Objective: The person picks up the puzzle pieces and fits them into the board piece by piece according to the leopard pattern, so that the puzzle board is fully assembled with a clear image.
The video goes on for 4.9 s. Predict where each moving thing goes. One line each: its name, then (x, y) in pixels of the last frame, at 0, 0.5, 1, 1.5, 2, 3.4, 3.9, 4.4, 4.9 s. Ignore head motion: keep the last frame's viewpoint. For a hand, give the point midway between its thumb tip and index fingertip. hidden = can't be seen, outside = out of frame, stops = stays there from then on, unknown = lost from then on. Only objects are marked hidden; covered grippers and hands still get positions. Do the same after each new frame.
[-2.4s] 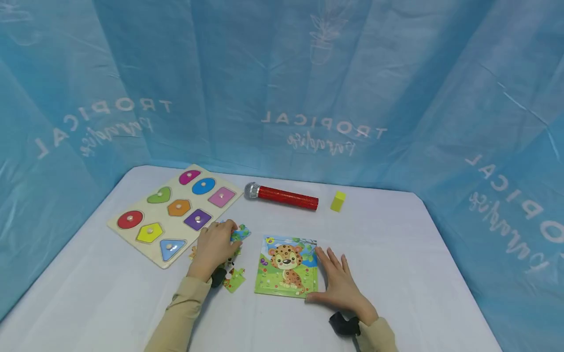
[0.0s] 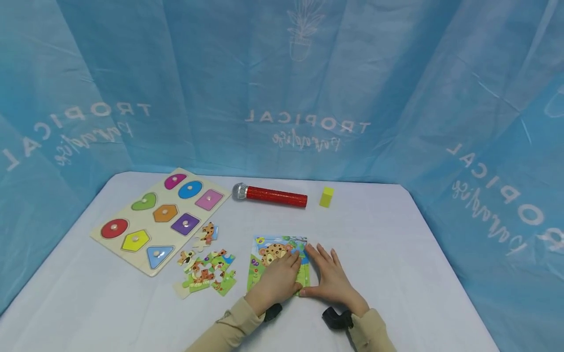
jigsaw piece with spotted leopard forehead: (208, 234) (208, 234) (208, 234) (208, 235) (219, 235) (246, 235) (275, 245) (280, 245) (282, 243)
left hand: (295, 270) (296, 266) (235, 226) (199, 231) (207, 230) (237, 236) (269, 246) (272, 247) (284, 262)

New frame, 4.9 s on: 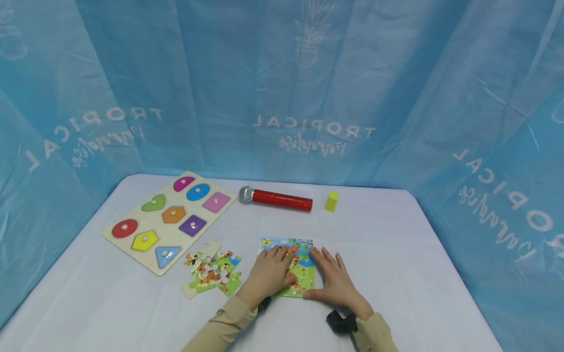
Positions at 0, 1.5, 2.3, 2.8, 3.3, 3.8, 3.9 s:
blue jigsaw corner piece with yellow bee: (211, 249) (216, 244) (217, 240) (214, 241) (240, 241) (266, 245) (268, 245)
left hand: (288, 264) (215, 243) (212, 239) (207, 243) (235, 241) (264, 242) (265, 243)

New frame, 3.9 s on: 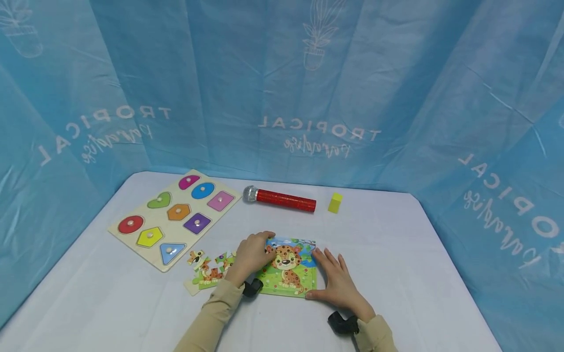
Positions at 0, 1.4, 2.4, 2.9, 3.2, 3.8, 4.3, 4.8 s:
green and blue jigsaw edge piece: hidden hidden (244, 260) (245, 260) (247, 261) (290, 264) (303, 266) (305, 266)
left hand: (268, 243) (269, 257) (240, 260) (237, 260) (241, 259) (284, 262) (297, 266) (299, 268)

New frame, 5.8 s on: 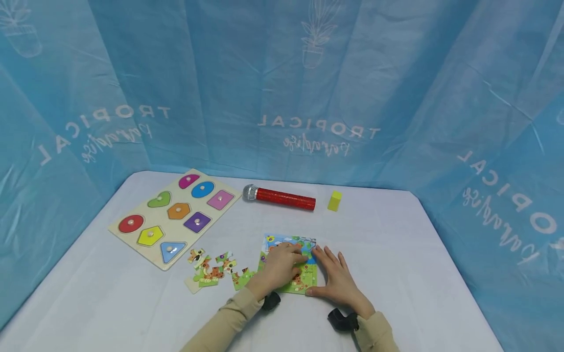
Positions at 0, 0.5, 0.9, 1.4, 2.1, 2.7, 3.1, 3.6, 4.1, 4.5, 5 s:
jigsaw edge piece with flower and leopard cheek: (227, 260) (226, 260) (226, 260) (226, 253) (225, 254) (227, 250) (228, 249) (259, 256) (266, 259) stops
left hand: (298, 263) (232, 253) (223, 257) (220, 249) (220, 251) (218, 249) (220, 251) (251, 258) (261, 261) (265, 258) (266, 262)

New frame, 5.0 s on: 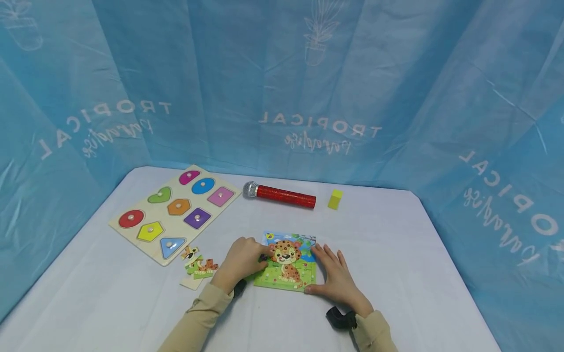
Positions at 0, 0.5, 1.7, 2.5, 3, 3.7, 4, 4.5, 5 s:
jigsaw piece with leopard face: (189, 253) (189, 253) (191, 254) (210, 245) (212, 246) (254, 248) (285, 253) (289, 255) (289, 257)
left hand: (265, 259) (266, 257) (180, 255) (208, 246) (204, 247) (245, 251) (277, 257) (281, 259) (283, 259)

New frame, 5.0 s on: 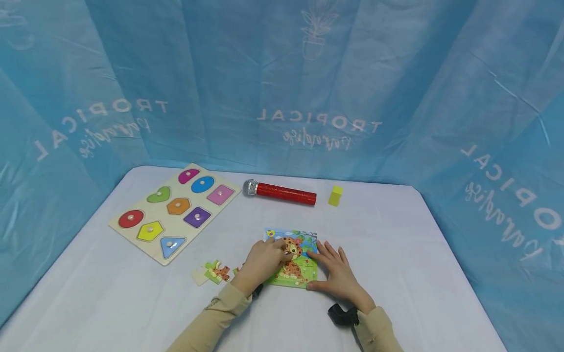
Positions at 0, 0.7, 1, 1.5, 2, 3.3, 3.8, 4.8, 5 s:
green jigsaw piece with leopard body: (218, 272) (218, 272) (219, 272) (223, 253) (224, 248) (285, 270) (286, 272) stops
left hand: (284, 257) (265, 257) (221, 261) (222, 244) (217, 247) (278, 272) stops

